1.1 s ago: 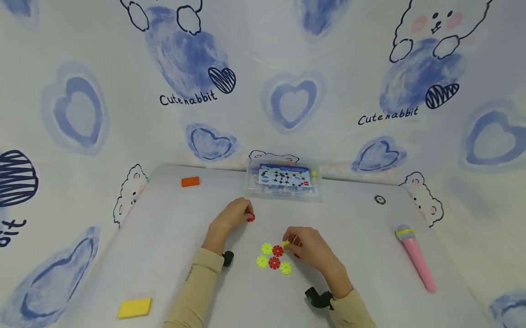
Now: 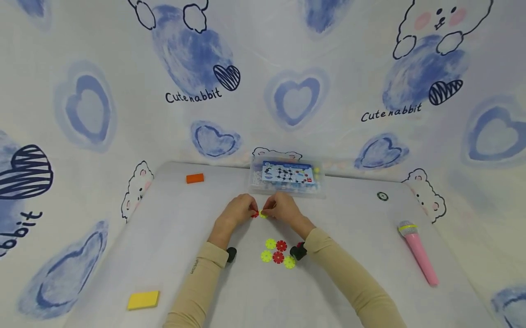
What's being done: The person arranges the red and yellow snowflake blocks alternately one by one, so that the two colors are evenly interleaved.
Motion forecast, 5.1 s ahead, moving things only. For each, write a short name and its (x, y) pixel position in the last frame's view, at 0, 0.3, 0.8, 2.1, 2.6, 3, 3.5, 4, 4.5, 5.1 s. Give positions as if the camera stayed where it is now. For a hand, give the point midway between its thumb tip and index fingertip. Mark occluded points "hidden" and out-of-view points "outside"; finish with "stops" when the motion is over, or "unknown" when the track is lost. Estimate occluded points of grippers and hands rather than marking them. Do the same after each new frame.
red snowflake block: (281, 246) (281, 246) (281, 246) (282, 246) (278, 236) (277, 212) (273, 215) stops
left hand: (253, 214) (253, 213) (262, 214) (262, 215) (262, 216) (262, 215) (262, 215) (262, 215) (273, 216) (273, 216)
right hand: (261, 214) (262, 215) (272, 229) (280, 250) (276, 239) (276, 214) (271, 216) (271, 218) (278, 229) (269, 247)

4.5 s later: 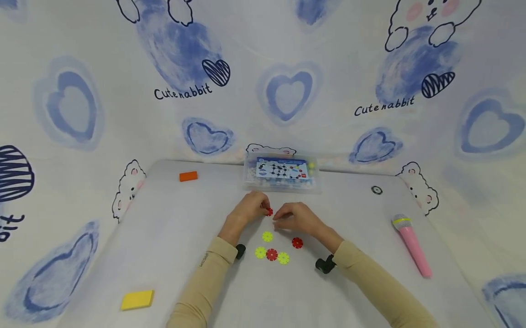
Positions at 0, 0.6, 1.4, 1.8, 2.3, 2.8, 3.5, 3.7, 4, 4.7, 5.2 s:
yellow snowflake block: (267, 237) (268, 237) (270, 238) (276, 224) (277, 212) stops
right hand: (272, 226) (263, 244) (265, 244) (273, 229) (276, 215) (278, 219) (280, 220) (281, 221) (283, 226) (295, 250) (292, 248)

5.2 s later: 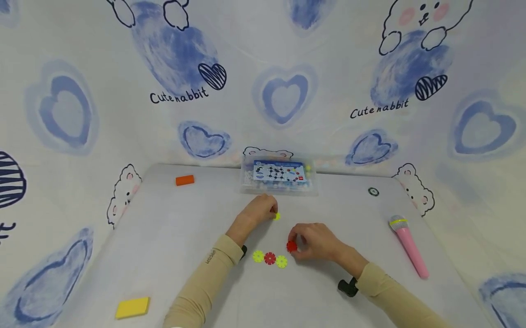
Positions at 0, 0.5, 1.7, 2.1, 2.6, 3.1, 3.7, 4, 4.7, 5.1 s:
red snowflake block: (292, 246) (288, 220) stops
yellow snowflake block: (282, 261) (282, 261) (282, 261) (282, 261) (282, 261) (282, 261) (282, 261) (281, 261) (296, 225) (296, 215)
right hand: (290, 250) (286, 224) (284, 218) (285, 221) (288, 222) (291, 233) (278, 271) (277, 268) (293, 230) (295, 219)

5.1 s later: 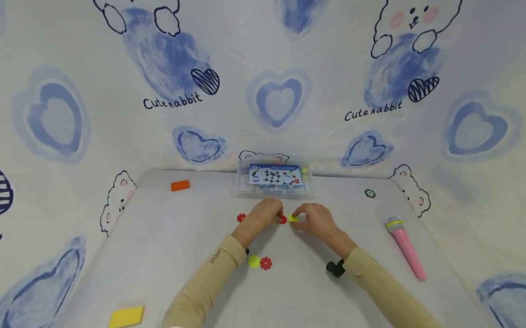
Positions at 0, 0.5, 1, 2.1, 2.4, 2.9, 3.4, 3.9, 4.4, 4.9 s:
red snowflake block: (265, 263) (265, 263) (265, 263) (265, 263) (265, 264) (267, 270) (285, 252) (311, 217) (306, 220) (302, 222)
left hand: (279, 222) (280, 222) (285, 222) (291, 221) stops
right hand: (291, 223) (290, 226) (294, 227) (272, 266) (265, 277) (266, 275) (285, 255) (310, 222) (305, 226) (301, 228)

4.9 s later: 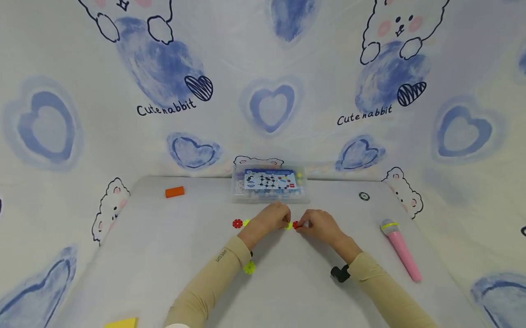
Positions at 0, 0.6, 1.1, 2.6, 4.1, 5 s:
yellow snowflake block: (250, 268) (250, 268) (250, 268) (262, 271) (283, 243) (312, 218)
right hand: (296, 232) (302, 237) (294, 247) (260, 282) (283, 251) (309, 224)

